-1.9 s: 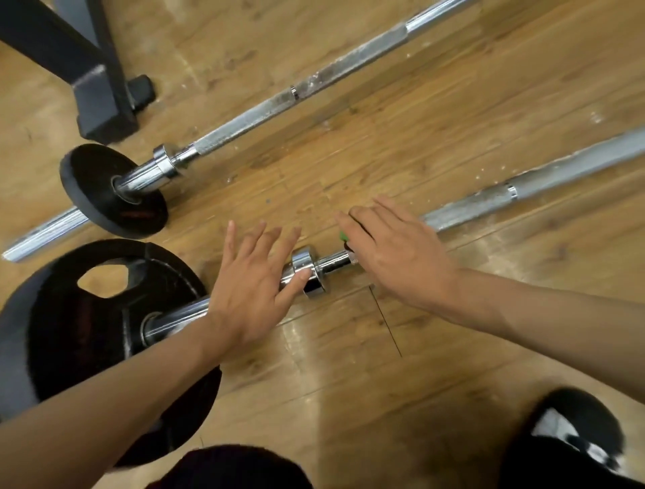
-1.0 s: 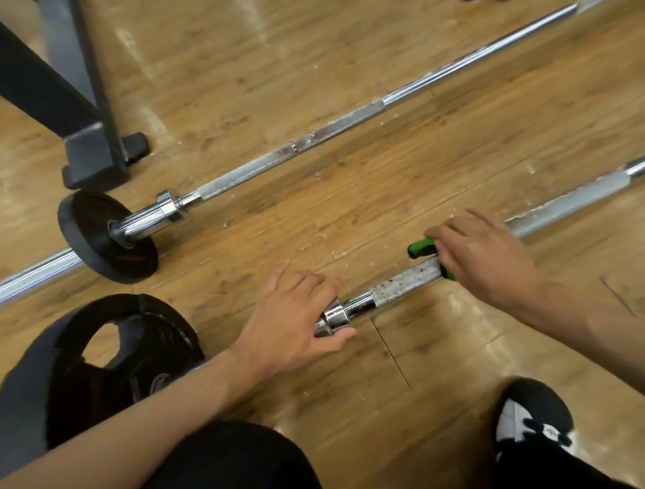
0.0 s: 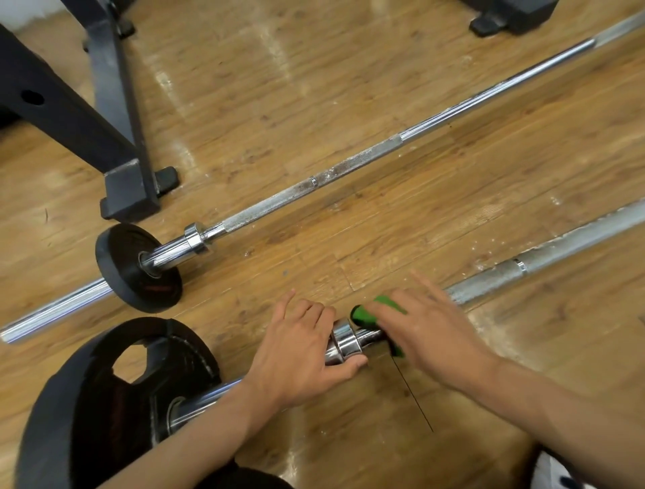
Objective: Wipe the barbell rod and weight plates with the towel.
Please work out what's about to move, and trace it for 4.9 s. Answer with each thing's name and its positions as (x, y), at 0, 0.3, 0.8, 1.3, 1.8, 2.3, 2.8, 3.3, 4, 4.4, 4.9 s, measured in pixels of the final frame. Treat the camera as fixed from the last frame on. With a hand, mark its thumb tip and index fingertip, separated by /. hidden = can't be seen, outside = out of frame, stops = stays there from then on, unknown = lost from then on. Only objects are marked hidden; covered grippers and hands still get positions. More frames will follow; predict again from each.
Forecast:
green towel with black trim: (379, 309) (433, 277) (462, 269) (406, 292) (377, 306) (455, 264) (421, 288) (373, 301) (389, 294) (473, 265) (361, 299)
chrome barbell with large black plates: (474, 286) (497, 272) (434, 301) (489, 273) (470, 281) (432, 299) (513, 260) (469, 279) (476, 275) (438, 295) (464, 276)
left hand: (363, 349)/(329, 322) (360, 346)/(326, 323) (360, 343)/(326, 324) (357, 343)/(323, 328) (356, 339)/(324, 327) (356, 338)/(321, 326) (355, 339)/(320, 326) (354, 337)/(320, 325) (355, 336)/(319, 324) (355, 337)/(319, 326) (352, 331)/(317, 322)
right hand: (385, 327)/(367, 303) (432, 290)/(423, 277) (462, 277)/(450, 262) (408, 315)/(391, 290) (377, 327)/(370, 297) (457, 270)/(454, 256) (433, 287)/(426, 262) (368, 310)/(362, 298) (396, 303)/(389, 288) (486, 255)/(483, 238) (359, 311)/(351, 295)

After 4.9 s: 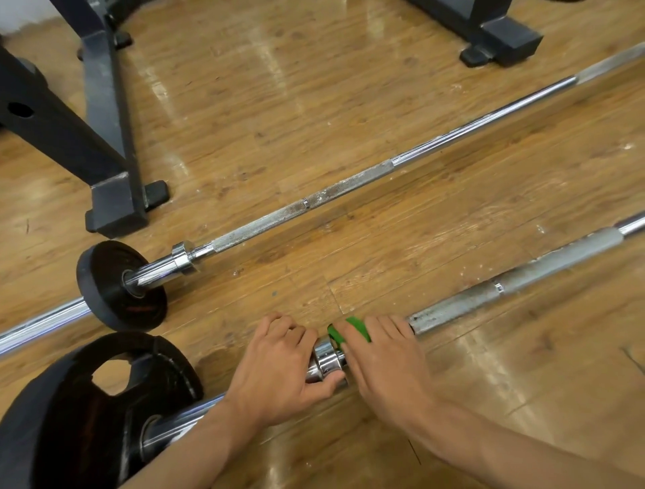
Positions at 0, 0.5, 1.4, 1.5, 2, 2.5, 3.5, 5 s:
green towel with black trim: (351, 329) (455, 288) (491, 276) (487, 273) (358, 337) (414, 318) (362, 321) (495, 267)
chrome barbell with large black plates: (453, 308) (423, 323) (444, 313) (445, 312) (454, 305) (484, 294) (453, 300) (452, 304)
right hand: (349, 341)/(340, 324) (468, 285)/(467, 271) (503, 269)/(503, 255) (499, 271)/(499, 256) (356, 352)/(347, 325) (413, 326)/(407, 298) (353, 327)/(353, 318) (509, 264)/(505, 250)

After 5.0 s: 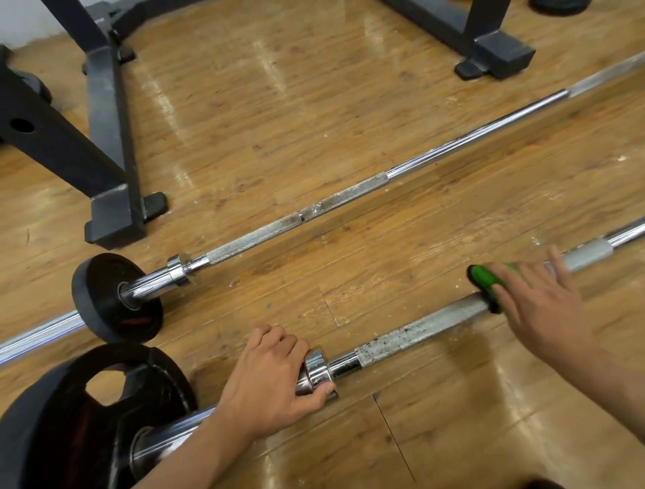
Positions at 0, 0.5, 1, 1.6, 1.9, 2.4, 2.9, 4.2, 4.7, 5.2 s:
green towel with black trim: (487, 280) (385, 319) (488, 273) (376, 300) (471, 256) (404, 292) (396, 328) (465, 308) (483, 294) (413, 322)
chrome barbell with large black plates: (443, 319) (463, 304) (445, 305) (449, 277) (426, 285) (483, 275) (480, 316) (429, 343) (447, 327) (489, 306)
left hand: (332, 373)/(299, 366) (327, 372)/(316, 340) (336, 371)/(306, 338) (313, 317)/(295, 321) (308, 315)/(292, 324) (312, 327)/(297, 338) (333, 375)/(317, 364) (342, 395)/(324, 367) (337, 382)/(316, 355) (335, 379)/(315, 357)
right hand: (500, 278)/(497, 263) (378, 325)/(375, 313) (498, 271)/(499, 254) (379, 303)/(377, 278) (477, 257)/(482, 243) (398, 295)/(404, 277) (388, 336)/(389, 324) (452, 318)/(446, 304) (483, 304)/(481, 287) (411, 337)/(406, 315)

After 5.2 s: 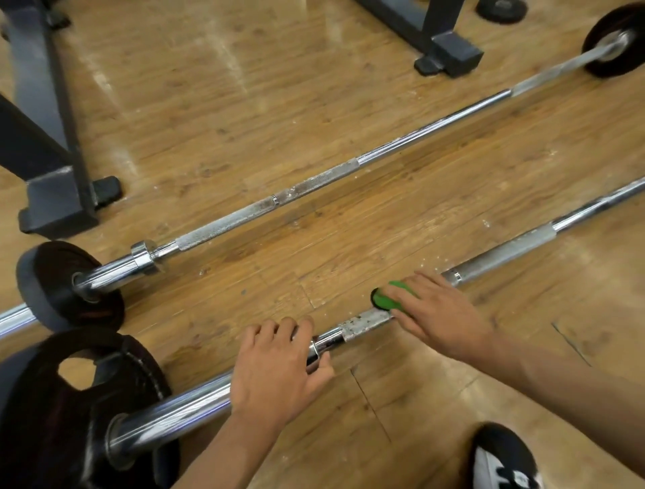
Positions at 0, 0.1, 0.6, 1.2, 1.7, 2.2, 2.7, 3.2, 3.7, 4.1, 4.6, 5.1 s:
green towel with black trim: (391, 295) (448, 266) (458, 266) (445, 250) (438, 233) (505, 188) (491, 207) (448, 252) (446, 275) (469, 268) (499, 240) (473, 217)
chrome barbell with large black plates: (459, 274) (424, 290) (427, 292) (418, 280) (414, 260) (438, 236) (447, 241) (429, 276) (428, 296) (431, 300) (432, 275) (431, 239)
left hand: (322, 353)/(299, 335) (322, 346)/(299, 332) (426, 298)/(391, 308) (405, 268)/(375, 297) (397, 250)/(367, 283) (409, 234)/(379, 261) (413, 237)/(390, 267) (418, 262)/(403, 287) (427, 289)/(400, 289) (392, 303)/(359, 299) (379, 276)/(359, 282) (404, 244)/(372, 227)
right hand: (390, 309)/(384, 289) (452, 272)/(449, 255) (455, 270)/(452, 254) (440, 246)/(436, 238) (437, 232)/(429, 223) (515, 187)/(509, 186) (496, 207)/(489, 197) (448, 260)/(431, 246) (448, 283)/(434, 267) (472, 274)/(458, 260) (496, 245)/(488, 227) (469, 222)/(467, 200)

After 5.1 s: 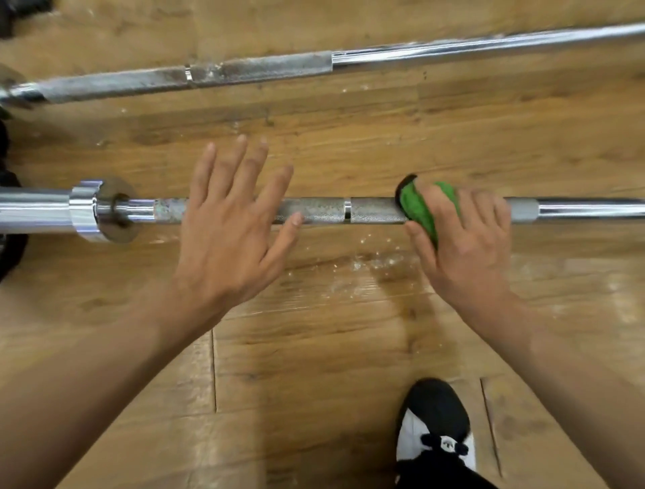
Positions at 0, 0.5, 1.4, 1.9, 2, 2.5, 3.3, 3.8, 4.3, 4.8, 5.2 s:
green towel with black trim: (426, 205) (343, 164) (515, 112) (376, 132) (444, 140) (386, 221) (494, 304) (388, 275) (360, 228) (415, 208) (532, 205)
chrome barbell with large black plates: (348, 211) (308, 178) (359, 125) (333, 150) (344, 161) (340, 235) (361, 317) (342, 282) (317, 244) (352, 228) (398, 216)
left hand: (292, 201)/(273, 160) (296, 155)/(282, 153) (289, 93)/(281, 109) (293, 126)/(283, 122) (294, 143)/(283, 131) (300, 231)/(286, 211) (330, 303)/(299, 266) (322, 253)/(293, 238) (317, 214)/(282, 206) (315, 194)/(284, 194) (307, 184)/(284, 186)
right hand: (416, 209)/(431, 174) (322, 176)/(325, 142) (509, 118)/(530, 92) (371, 140)/(373, 114) (442, 143)/(447, 123) (380, 232)/(383, 202) (493, 306)/(499, 274) (384, 284)/(390, 250) (345, 235)/(351, 211) (408, 216)/(411, 198) (541, 210)/(541, 197)

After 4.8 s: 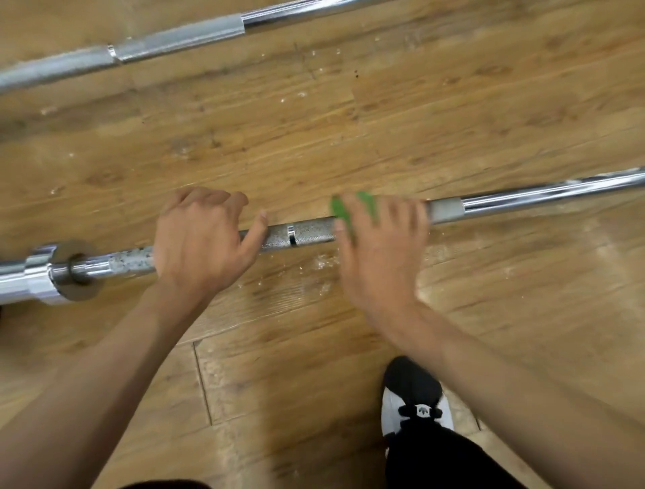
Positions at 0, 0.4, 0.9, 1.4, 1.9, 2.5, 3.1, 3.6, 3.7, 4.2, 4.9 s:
green towel with black trim: (353, 207) (456, 186) (478, 184) (457, 192) (524, 195) (590, 232) outside (630, 237) outside (592, 210) (597, 143)
chrome barbell with large black plates: (302, 233) (343, 215) (441, 204) (426, 212) (460, 222) (476, 273) (496, 291) (483, 273) (482, 268) (457, 236) (454, 174)
left hand: (259, 210)/(235, 212) (250, 201)/(233, 205) (426, 184)/(384, 186) (426, 185)/(384, 199) (433, 209)/(396, 219) (445, 263)/(406, 266) (452, 284)/(412, 280) (445, 263)/(409, 260) (444, 256)/(406, 256) (428, 215)/(390, 228) (444, 153)/(397, 154)
right hand: (346, 215)/(349, 198) (462, 190)/(464, 176) (488, 189)/(488, 167) (448, 200)/(446, 178) (529, 192)/(527, 186) (600, 232)/(587, 226) outside (634, 237)/(630, 225) outside (591, 205)/(592, 186) (600, 141)/(605, 126)

